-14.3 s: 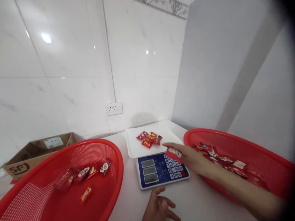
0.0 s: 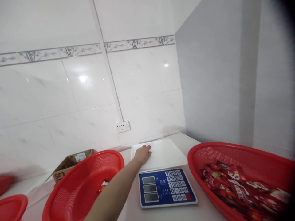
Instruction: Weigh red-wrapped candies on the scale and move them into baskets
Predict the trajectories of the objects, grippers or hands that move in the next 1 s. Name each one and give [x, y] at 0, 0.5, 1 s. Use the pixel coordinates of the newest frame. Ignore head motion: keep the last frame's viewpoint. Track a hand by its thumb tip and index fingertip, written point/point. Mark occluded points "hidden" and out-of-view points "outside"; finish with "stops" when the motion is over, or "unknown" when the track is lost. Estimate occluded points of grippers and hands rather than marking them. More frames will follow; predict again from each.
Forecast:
left hand: [151, 152]/[149, 149] [112, 150]/[110, 145] outside

